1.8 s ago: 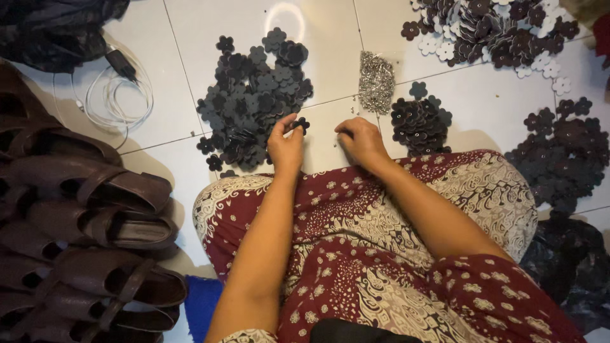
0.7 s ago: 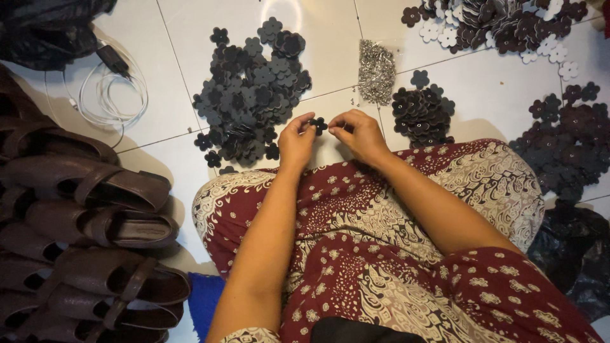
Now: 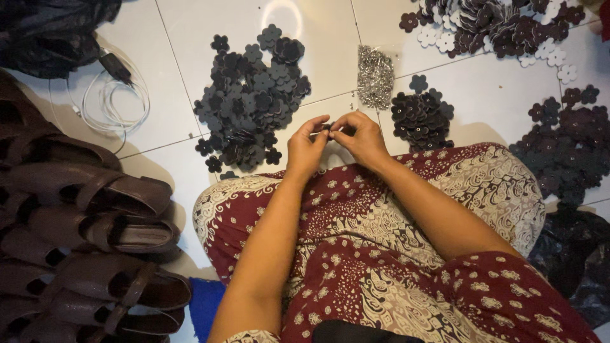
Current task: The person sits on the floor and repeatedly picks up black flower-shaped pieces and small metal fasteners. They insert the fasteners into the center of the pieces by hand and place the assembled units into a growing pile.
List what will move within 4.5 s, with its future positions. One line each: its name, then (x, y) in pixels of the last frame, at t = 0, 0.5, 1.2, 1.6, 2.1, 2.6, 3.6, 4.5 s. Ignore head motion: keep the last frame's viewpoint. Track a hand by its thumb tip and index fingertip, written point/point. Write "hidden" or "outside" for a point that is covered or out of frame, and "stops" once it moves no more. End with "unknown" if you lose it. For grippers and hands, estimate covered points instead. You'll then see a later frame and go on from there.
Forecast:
black flower-shaped piece: (327, 131) (338, 124) (402, 95) hidden hidden hidden hidden hidden
black flower-shaped piece: hidden hidden hidden (255, 105) (285, 110) (320, 123) (325, 129) (329, 127)
left hand: (327, 131)/(328, 116) (336, 126)/(338, 108) (265, 97)/(251, 83) (263, 104)/(252, 96) (290, 106)/(284, 104) (318, 126)/(312, 110) (320, 133)/(318, 118) (326, 133)/(327, 117)
right hand: (333, 134)/(336, 129) (346, 129)/(347, 118) (403, 101)/(404, 90) (376, 116)/(374, 109) (352, 128)/(353, 126) (353, 127)/(354, 123) (348, 127)/(350, 123) (335, 132)/(335, 126)

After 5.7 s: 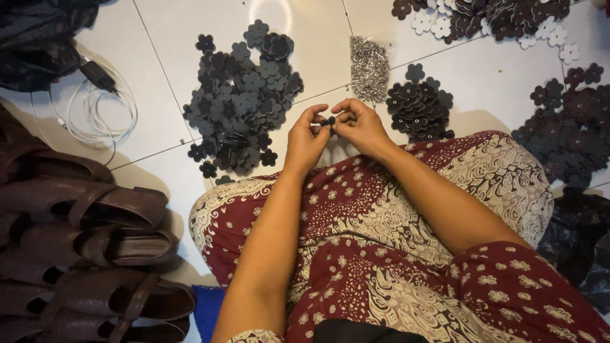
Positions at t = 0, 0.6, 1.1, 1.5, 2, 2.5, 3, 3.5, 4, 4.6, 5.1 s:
black flower-shaped piece: (329, 123) (341, 122) (423, 88) hidden hidden hidden hidden hidden hidden hidden hidden
black flower-shaped piece: hidden hidden hidden hidden (307, 111) (314, 112) (325, 122) (327, 121) (329, 123) stops
left hand: (327, 128)/(326, 108) (328, 124)/(326, 104) (273, 116)/(262, 103) (267, 109)/(263, 104) (300, 106)/(299, 109) (313, 114)/(310, 102) (323, 117)/(327, 113) (325, 120)/(329, 116) (327, 127)/(326, 120) (329, 132)/(329, 127) (329, 127)/(321, 118)
right hand: (332, 124)/(332, 109) (346, 125)/(344, 108) (418, 91)/(422, 75) (347, 125)/(348, 122) (349, 122)/(352, 120) (344, 123)/(346, 120) (333, 123)/(333, 120) (332, 124)/(334, 119) (331, 125)/(332, 113) (334, 130)/(332, 115) (338, 127)/(338, 113)

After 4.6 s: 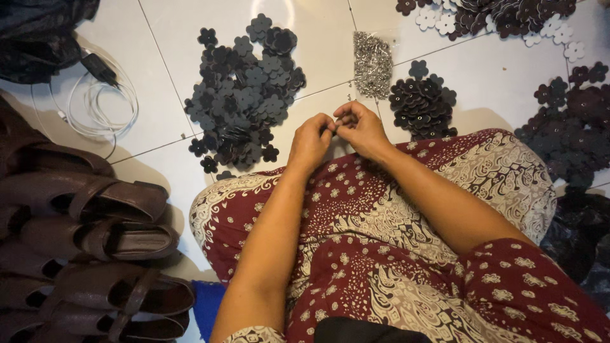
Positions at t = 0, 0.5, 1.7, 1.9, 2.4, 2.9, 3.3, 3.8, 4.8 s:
black flower-shaped piece: hidden hidden hidden hidden hidden (275, 103) (306, 104) (311, 105) (332, 114)
left hand: (331, 129)/(331, 124) (330, 124)/(323, 114) (270, 112)/(258, 97) (272, 114)/(260, 98) (286, 113)/(269, 97) (275, 106)/(273, 99) (302, 96)/(302, 92) (300, 101)/(307, 95) (328, 110)/(331, 103)
right hand: (335, 127)/(334, 112) (340, 124)/(340, 110) (372, 99)/(381, 100) (373, 103)/(379, 104) (373, 104)/(377, 105) (377, 104)/(380, 101) (375, 103)/(378, 101) (376, 105)/(379, 102) (337, 117)/(338, 112)

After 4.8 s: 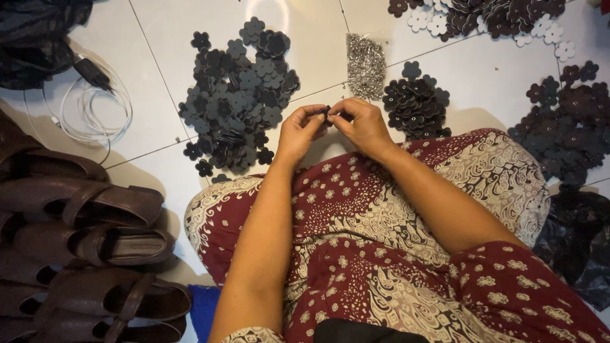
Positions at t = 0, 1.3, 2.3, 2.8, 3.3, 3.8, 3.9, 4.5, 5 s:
black flower-shaped piece: hidden hidden hidden (306, 107) (315, 115) (326, 114) (326, 113) (333, 112) (334, 116)
left hand: (323, 112)/(326, 105) (328, 125)/(327, 106) (267, 112)/(267, 103) (309, 104)/(307, 101) (314, 122)/(316, 107) (322, 117)/(325, 108) (320, 113)/(324, 104) (327, 116)/(332, 103) (329, 119)/(335, 105)
right hand: (332, 119)/(333, 114) (333, 124)/(336, 109) (387, 107)/(385, 100) (350, 120)/(354, 114) (338, 131)/(335, 126) (345, 121)/(343, 116) (347, 115)/(347, 109) (339, 121)/(337, 114) (338, 122)/(340, 118)

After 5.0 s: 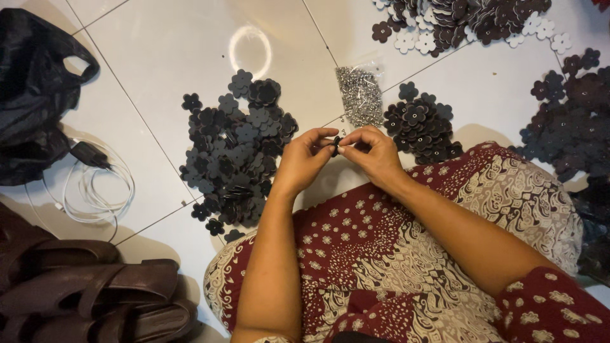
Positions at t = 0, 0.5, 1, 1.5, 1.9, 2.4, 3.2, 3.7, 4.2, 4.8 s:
black flower-shaped piece: hidden hidden hidden hidden hidden hidden hidden (316, 144) (328, 145) (332, 148)
left hand: (332, 149)/(335, 133) (334, 154)/(339, 142) (335, 149)/(339, 131) (337, 152)/(339, 127) (336, 151)/(339, 124) (342, 155)/(344, 126) (276, 152)/(266, 138) (313, 146)/(312, 134) (319, 152)/(323, 134) (325, 153)/(330, 139)
right hand: (342, 150)/(343, 145) (342, 154)/(344, 148) (345, 149)/(347, 137) (346, 150)/(347, 137) (345, 151)/(347, 135) (350, 154)/(348, 136) (360, 135)/(361, 130) (352, 141)/(354, 137) (340, 150)/(339, 144) (344, 153)/(335, 144)

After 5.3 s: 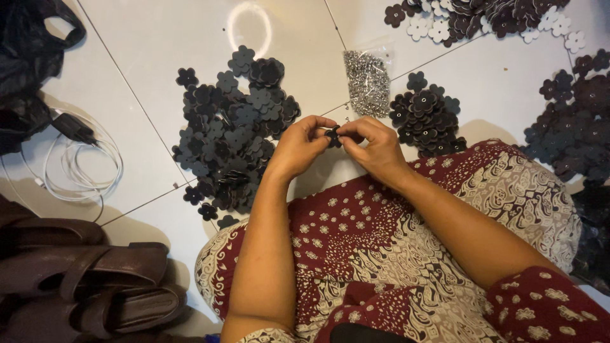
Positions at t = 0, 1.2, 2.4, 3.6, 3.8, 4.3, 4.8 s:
black flower-shaped piece: (335, 136) (331, 129) (342, 143) (433, 93) hidden hidden hidden
small clump of black flower pieces: hidden hidden (289, 110) (290, 110) (290, 111) (324, 123) (324, 123)
left hand: (325, 141)/(332, 126) (326, 136)/(327, 123) (335, 148)/(340, 127) (285, 129)/(280, 110) (283, 131)/(278, 110) (305, 123)/(303, 118) (310, 128)/(307, 107)
right hand: (342, 139)/(341, 132) (340, 148)/(333, 134) (340, 148)/(341, 143) (428, 96)/(432, 83) (366, 120)/(366, 117) (351, 132)/(354, 124) (352, 136)/(356, 132)

